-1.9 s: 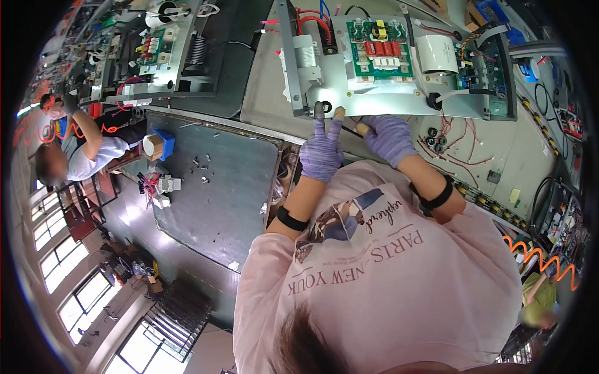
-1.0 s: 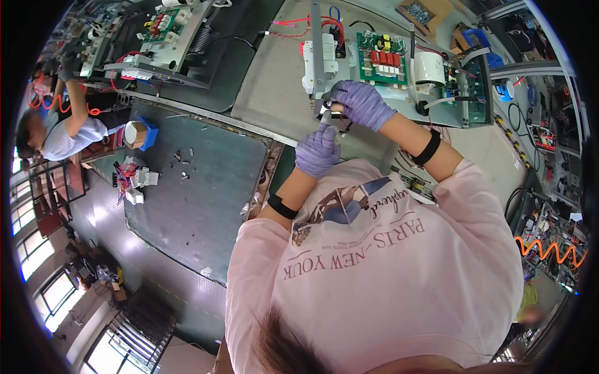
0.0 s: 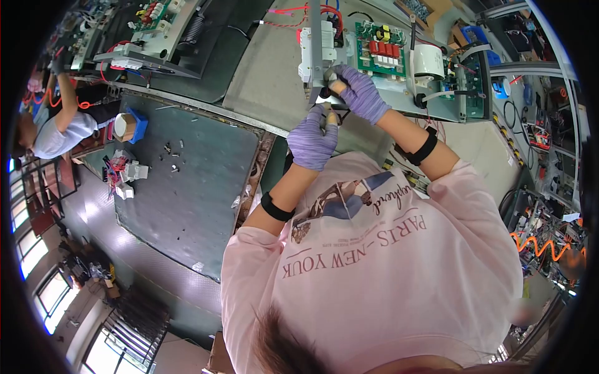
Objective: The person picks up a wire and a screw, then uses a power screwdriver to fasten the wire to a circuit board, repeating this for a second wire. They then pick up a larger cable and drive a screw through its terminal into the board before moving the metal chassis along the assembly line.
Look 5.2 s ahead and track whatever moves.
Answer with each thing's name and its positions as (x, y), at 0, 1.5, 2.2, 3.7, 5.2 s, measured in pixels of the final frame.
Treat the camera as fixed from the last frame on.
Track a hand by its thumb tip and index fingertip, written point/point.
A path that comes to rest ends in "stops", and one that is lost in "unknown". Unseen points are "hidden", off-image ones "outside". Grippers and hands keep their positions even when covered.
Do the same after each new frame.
black-sleeved red wire with white connector: (343, 114) (349, 108) (316, 111) (304, 122) (338, 110)
left hand: (333, 118)/(324, 106) (335, 100)/(320, 98) (331, 101)/(318, 88) (331, 101)/(324, 91) (342, 95)/(335, 91)
right hand: (331, 91)/(329, 78) (350, 79)/(340, 71) (332, 112)/(331, 99) (316, 105)/(316, 101) (347, 113)/(348, 95)

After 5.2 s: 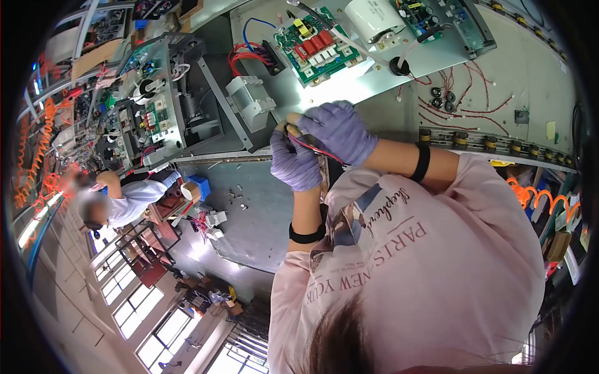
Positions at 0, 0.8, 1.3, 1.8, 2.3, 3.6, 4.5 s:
black-sleeved red wire with white connector: (299, 142) (270, 130) (268, 108) (289, 134) (284, 131) (286, 143) (287, 145)
left hand: (293, 129)/(288, 126) (251, 141)/(245, 137) (309, 137)/(309, 132) (297, 130)/(303, 122) (301, 125)/(305, 118) (306, 112)/(311, 107) (301, 114)/(309, 107)
right hand: (312, 137)/(303, 120) (299, 130)/(296, 115) (302, 125)/(297, 113) (296, 125)/(295, 114) (300, 122)/(296, 112) (302, 120)/(300, 113) (299, 115)/(295, 105)

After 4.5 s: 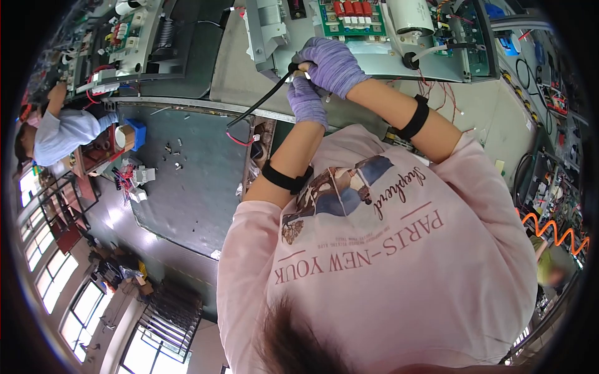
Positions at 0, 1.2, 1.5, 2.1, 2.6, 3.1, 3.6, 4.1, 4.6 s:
black-sleeved red wire with white connector: (269, 94) (263, 97) (266, 95) (265, 77) (273, 59) (349, 10) outside outside (413, 51)
thick white cable with black-sleeved terminal: (443, 48) (443, 48) (443, 48) (443, 48) (443, 48) (443, 48) (443, 48) (448, 62) (434, 87)
left hand: (295, 69)/(303, 67) (287, 70)/(302, 65) (287, 73)/(301, 73) (287, 66)/(297, 74) (287, 70)/(297, 69) (343, 76)/(325, 58) (341, 32)/(329, 9) (430, 71)/(422, 35) (432, 94)/(438, 69)
right hand: (302, 64)/(301, 54) (299, 70)/(302, 65) (300, 67)/(299, 61) (307, 70)/(301, 64) (305, 80)/(301, 60) outside unknown

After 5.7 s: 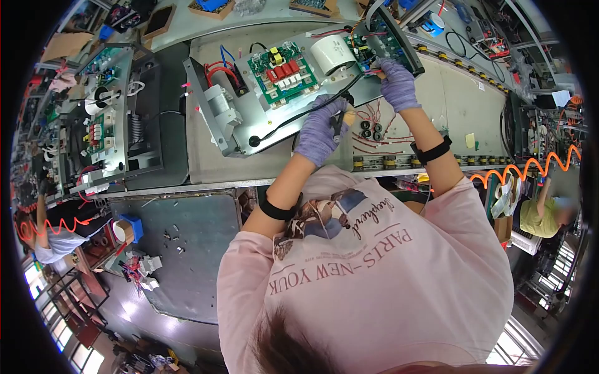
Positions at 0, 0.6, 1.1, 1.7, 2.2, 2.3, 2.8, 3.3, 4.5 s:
metal chassis with circuit boards: (303, 86) (303, 86) (303, 86) (303, 86) (303, 86) (303, 86) (303, 86) (303, 86) (323, 85)
black-sleeved red wire with white connector: (309, 111) (312, 112) (313, 112) (312, 108) (315, 109) (311, 105) (345, 90) stops
thick white cable with black-sleeved terminal: (339, 120) (343, 117) (343, 117) (344, 115) (350, 113) (362, 99) (366, 96) (360, 63) hidden
left hand: (346, 117)/(347, 110) (346, 111)/(341, 106) (349, 116)/(346, 109) (353, 119)/(350, 105) (349, 119)/(350, 108) (343, 115)/(347, 101) (357, 91)/(347, 84) (369, 68)/(365, 59) (279, 121)/(279, 107)
right hand: (379, 72)/(376, 63) (380, 71)/(371, 62) (380, 75)/(376, 67) (379, 72)/(380, 65) (377, 74)/(382, 67) (379, 75)/(383, 67) (354, 102)/(355, 92) (349, 88)/(351, 79) (351, 105)/(357, 89)

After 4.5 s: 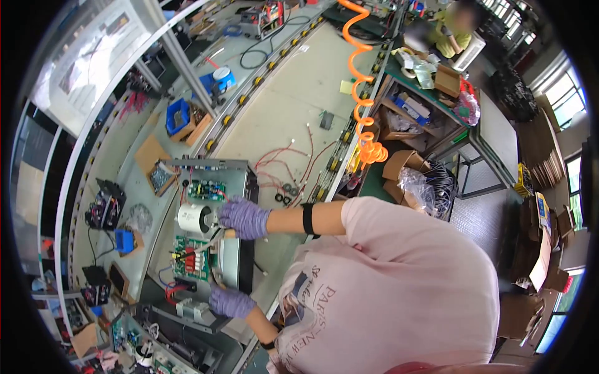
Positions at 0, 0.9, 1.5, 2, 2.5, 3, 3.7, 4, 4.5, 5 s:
metal chassis with circuit boards: (211, 241) (214, 219) (226, 195) (229, 196) (238, 189) (234, 198) (268, 142) (266, 143) (271, 140) (262, 150)
large beige conveyor pallet: (262, 266) (262, 266) (262, 266) (242, 260) (246, 255) (243, 249) (247, 216) stops
left hand: (219, 285)/(210, 280) (234, 287)/(227, 292) (199, 257)/(188, 257) (239, 301)/(221, 308) (240, 302)/(229, 315) (243, 299)/(238, 308) (233, 304)/(223, 301) (231, 299)/(220, 294) (213, 282)/(207, 278) (222, 263)/(208, 257)
right hand: (229, 235)/(223, 221) (244, 216)/(237, 198) (257, 219)/(254, 197) (309, 180)/(317, 169) (304, 165)/(305, 159) (313, 197)/(322, 194) (341, 138)/(357, 136) (337, 137)/(351, 141) (344, 135)/(358, 136) (339, 143)/(349, 134)

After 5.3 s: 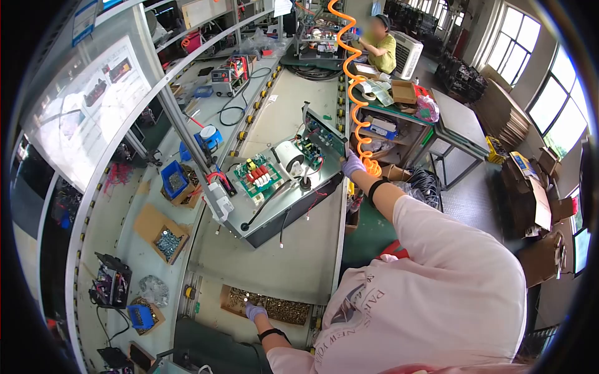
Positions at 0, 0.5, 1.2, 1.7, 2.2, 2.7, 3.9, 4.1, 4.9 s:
power screwdriver with orange coiled hose: hidden hidden hidden hidden (358, 192) (360, 184) (367, 163) (367, 163) (343, 181)
left hand: (253, 298)/(252, 303) (247, 299)/(251, 301) (241, 300)/(241, 300) (246, 294)/(252, 289) (281, 243)/(284, 237) (298, 284)/(296, 281) (249, 287)/(254, 286) (248, 295)/(251, 293) (326, 217)/(308, 211)
right hand: (340, 160)/(347, 149) (353, 193)/(358, 179) (393, 230)/(394, 225) (377, 199)/(375, 196) (364, 199)/(359, 190) (360, 185)/(357, 181) (371, 163)/(367, 157) (371, 162)/(367, 156) (348, 177)/(342, 170)

